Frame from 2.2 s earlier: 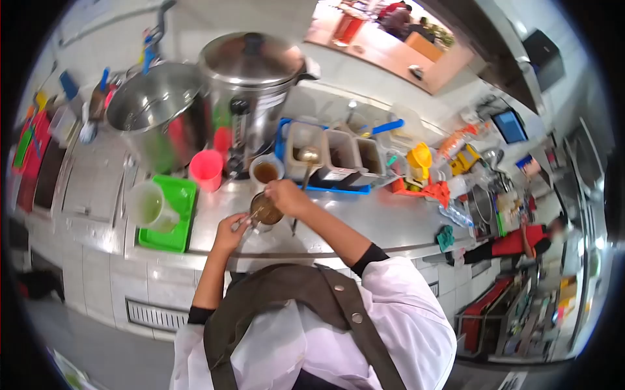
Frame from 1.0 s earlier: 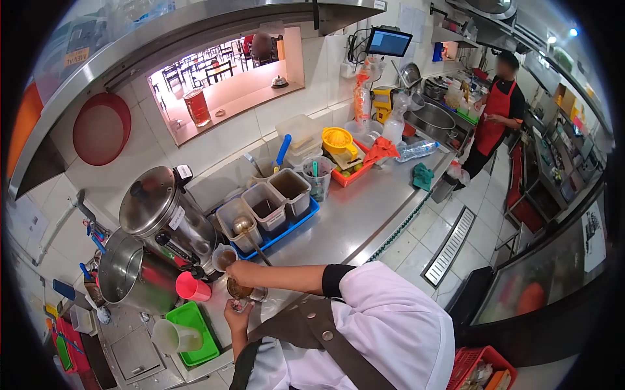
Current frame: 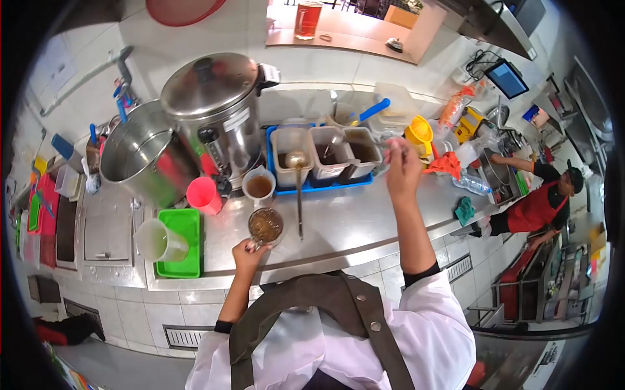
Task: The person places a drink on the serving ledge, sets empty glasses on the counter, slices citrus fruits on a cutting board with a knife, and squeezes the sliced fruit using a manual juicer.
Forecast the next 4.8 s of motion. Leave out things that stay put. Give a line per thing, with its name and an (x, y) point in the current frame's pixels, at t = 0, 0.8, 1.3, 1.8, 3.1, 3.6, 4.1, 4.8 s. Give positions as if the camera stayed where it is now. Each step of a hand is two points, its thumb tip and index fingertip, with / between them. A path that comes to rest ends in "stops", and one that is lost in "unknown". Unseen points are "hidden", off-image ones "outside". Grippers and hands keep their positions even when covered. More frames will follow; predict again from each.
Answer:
glass mug of iced tea with citrus: (265, 227) (388, 79) (390, 26) (355, 22) stops
left hand: (269, 246)/(254, 252) (372, 93)/(359, 94) (386, 26)/(373, 21) (351, 18)/(342, 15) (424, 99)/(422, 80) (420, 215)/(425, 218) (331, 301)/(332, 299) (337, 350)/(331, 348)
right hand: (395, 144)/(389, 143) (431, 163)/(427, 153) (449, 178)/(446, 174) (448, 188)/(444, 184) (462, 210)/(459, 206) (463, 229)/(462, 223) (429, 262)/(426, 259) (382, 306)/(382, 304)

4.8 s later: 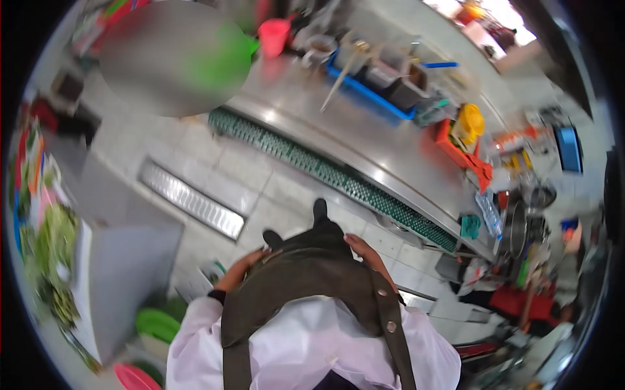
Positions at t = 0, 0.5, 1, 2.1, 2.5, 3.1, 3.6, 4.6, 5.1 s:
empty clear glass mug: hidden hidden hidden hidden (342, 152) (317, 209) (420, 131) (436, 140) (436, 140)
empty clear glass mug: hidden hidden hidden hidden (351, 161) (325, 240) (421, 160) (431, 162) (431, 162)
left hand: (270, 248)/(265, 248) (310, 268)/(294, 263) (320, 265)/(302, 258) (316, 260)/(303, 253) (310, 262)/(297, 256) (297, 267)/(287, 262) (282, 252)/(275, 250) (300, 241)/(287, 232) (397, 187)/(391, 161)
right hand: (343, 237)/(343, 239) (371, 231)/(372, 229) (370, 178)/(384, 175) (357, 158)/(356, 157) (351, 154)/(351, 158) (338, 224)/(345, 227) (408, 164)/(415, 161) (383, 163)/(384, 159) (432, 189)/(451, 171)

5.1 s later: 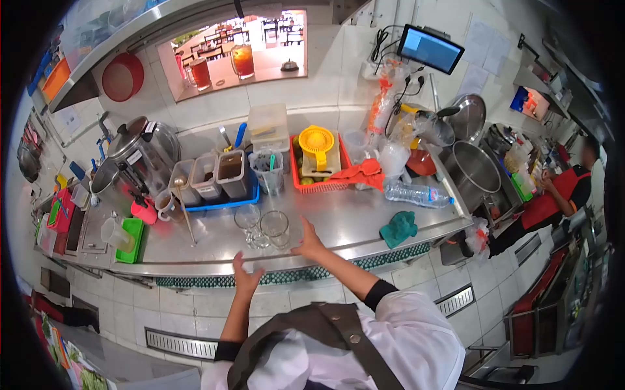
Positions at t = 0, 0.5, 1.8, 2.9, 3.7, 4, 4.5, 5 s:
empty clear glass mug: (274, 228) (252, 228) (219, 232) stops
beige cutting board: (321, 162) (321, 162) (321, 162) (304, 228) stops
yellow manual juicer: (316, 139) (316, 139) (316, 139) (353, 201) (347, 210) stops
blue-handled knife: (239, 137) (239, 137) (239, 137) (239, 137) (239, 137) (279, 147) (362, 170) (392, 182)
left hand: (262, 270)/(240, 255) (246, 247)/(240, 242) (301, 177)/(294, 165) (269, 211)/(275, 216) (256, 277)/(253, 262) (238, 256)/(235, 242) (316, 178)/(307, 165) (326, 165)/(318, 150)
right hand: (290, 250)/(300, 218) (258, 248)/(260, 219) (336, 178)/(340, 170) (371, 216)/(366, 218) (244, 144)/(238, 137) (238, 129)/(239, 129) (359, 177)/(362, 175) (394, 205)/(397, 201)

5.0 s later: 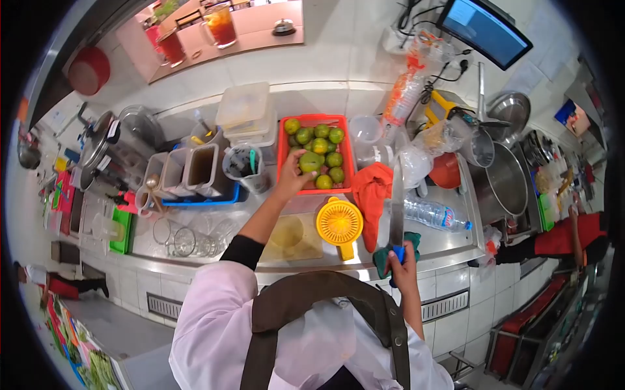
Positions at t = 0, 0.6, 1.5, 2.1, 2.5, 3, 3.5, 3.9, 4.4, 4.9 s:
blue-handled knife: (396, 216) (353, 221) (295, 254) (293, 256) (288, 249) (304, 264) (344, 260) (377, 270) (334, 259) (284, 252)
green citrus fruit: (310, 162) (277, 211) (282, 244) (284, 244) (287, 247) (288, 244) (292, 242) stops
green citrus fruit: (310, 172) (310, 172) (310, 172) (310, 172) (310, 172) (310, 172) (310, 172) (296, 187) (274, 212) (266, 247)
left hand: (315, 176)/(307, 153) (284, 230)/(269, 198) (279, 247)/(273, 237) (279, 248)/(273, 242) (282, 251)/(277, 246) (275, 250)/(271, 244) (291, 233)/(285, 221) (309, 176)/(316, 160) (278, 223)/(267, 205) (269, 256)/(260, 241)
right hand: (390, 252)/(396, 247) (351, 256)/(359, 253) (309, 278)/(312, 275) (307, 279)/(312, 276) (300, 266)/(302, 264) (327, 291)/(329, 290) (353, 288)/(355, 291) (376, 297)/(376, 302) (339, 289)/(342, 288) (295, 275)/(299, 273)

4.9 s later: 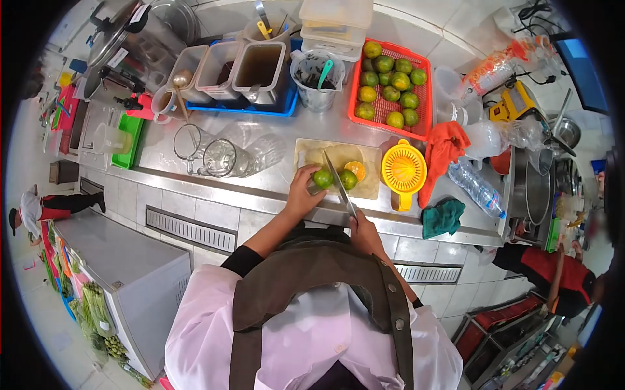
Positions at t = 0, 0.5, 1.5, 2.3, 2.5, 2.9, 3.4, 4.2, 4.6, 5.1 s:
blue-handled knife: (341, 188) (336, 196) (339, 206) (335, 189) (335, 191) (337, 187) (414, 191) (454, 228) (430, 192) (454, 223)
yellow-green citrus fruit: (372, 49) (372, 49) (372, 49) (372, 49) (372, 49) (372, 49) (372, 49) (397, 60) (384, 103) (386, 105)
left hand: (325, 190)/(319, 170) (323, 183)/(316, 175) (318, 179)/(312, 174) (318, 186)/(312, 176) (325, 191)/(316, 178) (318, 186)/(306, 173) (370, 145)/(366, 125) (400, 69)/(400, 53) (389, 115)/(390, 92) (395, 119)/(399, 111)
right hand: (353, 219)/(354, 216) (350, 227)/(355, 227) (354, 239)/(356, 239) (346, 215)/(347, 218) (353, 211)/(352, 216) (350, 213)/(351, 214) (409, 225)/(409, 226) (442, 255)/(440, 261) (425, 226)/(428, 234) (441, 250)/(438, 257)

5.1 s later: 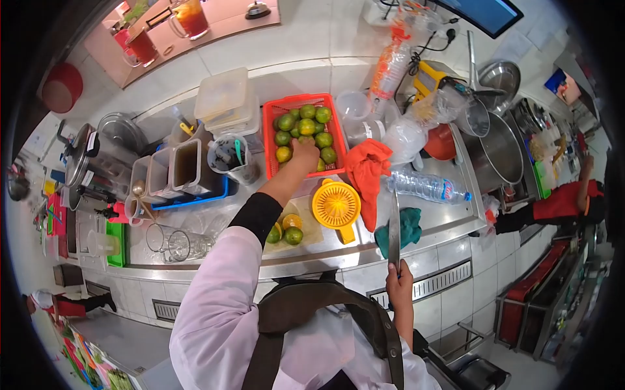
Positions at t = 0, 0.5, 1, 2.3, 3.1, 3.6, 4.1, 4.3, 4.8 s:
blue-handled knife: (394, 234) (368, 225) (266, 257) (268, 255) (278, 261) (286, 265) (276, 257) (269, 253) (270, 247)
yellow-green citrus fruit: (319, 165) (285, 166) (234, 245) (261, 245) (264, 246) (264, 246) (253, 239) (254, 238) (260, 241)
left hand: (310, 165)/(312, 156) (273, 165)/(292, 159) (240, 252)/(229, 237) (259, 250)/(251, 243) (257, 248)/(252, 244) (253, 245)/(251, 242) (250, 250)/(242, 240) (252, 251)/(245, 239) (257, 252)/(251, 242)
right hand: (390, 265)/(391, 272) (371, 260)/(374, 264) (285, 269)/(289, 265) (281, 275)/(286, 273) (295, 280)/(297, 279) (312, 289)/(314, 286) (297, 273)/(298, 272) (293, 273)/(298, 271) (290, 259)/(292, 258)

